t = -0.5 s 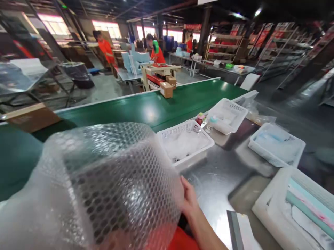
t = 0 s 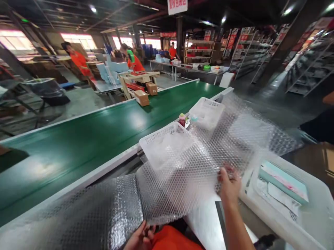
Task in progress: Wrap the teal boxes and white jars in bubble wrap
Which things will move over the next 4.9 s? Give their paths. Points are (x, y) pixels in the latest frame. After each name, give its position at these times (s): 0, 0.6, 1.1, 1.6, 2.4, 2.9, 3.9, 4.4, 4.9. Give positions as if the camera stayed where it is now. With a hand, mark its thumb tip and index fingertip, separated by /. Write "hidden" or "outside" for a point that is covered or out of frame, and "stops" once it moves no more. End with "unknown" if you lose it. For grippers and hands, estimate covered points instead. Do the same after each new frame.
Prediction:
teal box with pink flower print: (221, 221) (221, 221) (229, 227) (224, 204) (200, 165) (199, 165) (204, 169) stops
long bubble wrap sheet: (180, 182) (188, 183) (185, 184) (186, 182) (181, 184) (182, 185) (183, 181) (185, 175) (184, 180)
left hand: (143, 221)/(153, 231) (170, 206)/(174, 192) (169, 209)/(178, 197) (174, 199)/(179, 181) (175, 203)/(178, 181) (175, 203)/(177, 181) (175, 204)/(177, 183) (201, 171)/(198, 174) (205, 168)/(203, 172)
right hand: (222, 167)/(225, 167) (208, 183)/(210, 182) (232, 245)/(238, 227) (227, 217)/(228, 202) (204, 174)/(202, 165) (203, 174)/(201, 164) (215, 161)/(219, 158) (221, 160)/(220, 162) (204, 173)/(201, 169)

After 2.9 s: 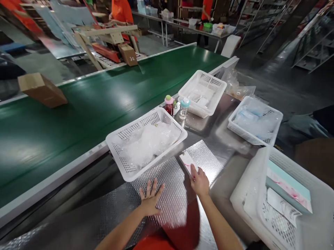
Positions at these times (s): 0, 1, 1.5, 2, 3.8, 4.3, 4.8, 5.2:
teal box with pink flower print: (189, 165) (195, 171) (195, 171) (196, 171) (186, 163) (185, 164) (184, 171) (171, 175)
long bubble wrap sheet: (167, 189) (168, 188) (170, 181) (168, 190) (154, 190) (154, 189) (155, 192) (135, 201)
left hand: (157, 214)/(162, 184) (157, 215)/(162, 186) (190, 178)/(187, 179) (196, 172)/(193, 175) unknown
right hand: (193, 177)/(192, 165) (209, 162)/(214, 156) (216, 160)/(215, 160) (194, 178)/(191, 172) (191, 180)/(188, 168) (189, 181)/(187, 169) (187, 179)/(189, 168) (170, 190)/(177, 176)

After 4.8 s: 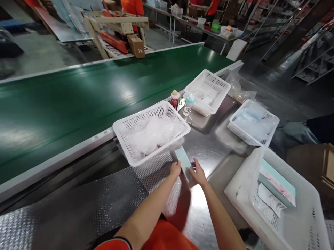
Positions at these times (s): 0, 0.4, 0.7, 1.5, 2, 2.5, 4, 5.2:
teal box with pink flower print: (185, 163) (172, 165) (167, 172) (198, 163) (195, 165) (197, 167) (187, 169) (196, 175)
long bubble wrap sheet: (157, 179) (138, 185) (126, 194) (154, 185) (158, 183) (168, 189) (150, 190) (160, 186)
left hand: (181, 160)/(181, 164) (165, 176)/(167, 175) (148, 184)/(153, 180) (157, 194)/(161, 178) (154, 196)/(158, 180) (157, 209)/(170, 203) (156, 197)/(167, 187) (166, 196)/(172, 189)
right hand: (188, 170)/(190, 160) (171, 178)/(178, 166) (166, 182)/(166, 171) (196, 175)/(198, 163) (195, 177)/(198, 165) (198, 179)/(200, 167) (186, 184)/(188, 173) (216, 205)/(221, 197)

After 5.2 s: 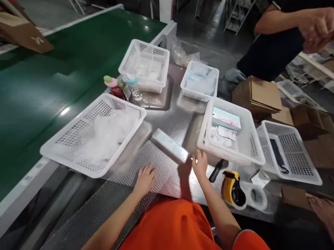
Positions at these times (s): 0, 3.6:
teal box with pink flower print: (170, 146) (156, 161)
long bubble wrap sheet: (144, 172) (158, 163)
left hand: (152, 176)/(157, 168) (158, 167)/(163, 166)
right hand: (193, 157)/(196, 150) (191, 179)/(190, 172)

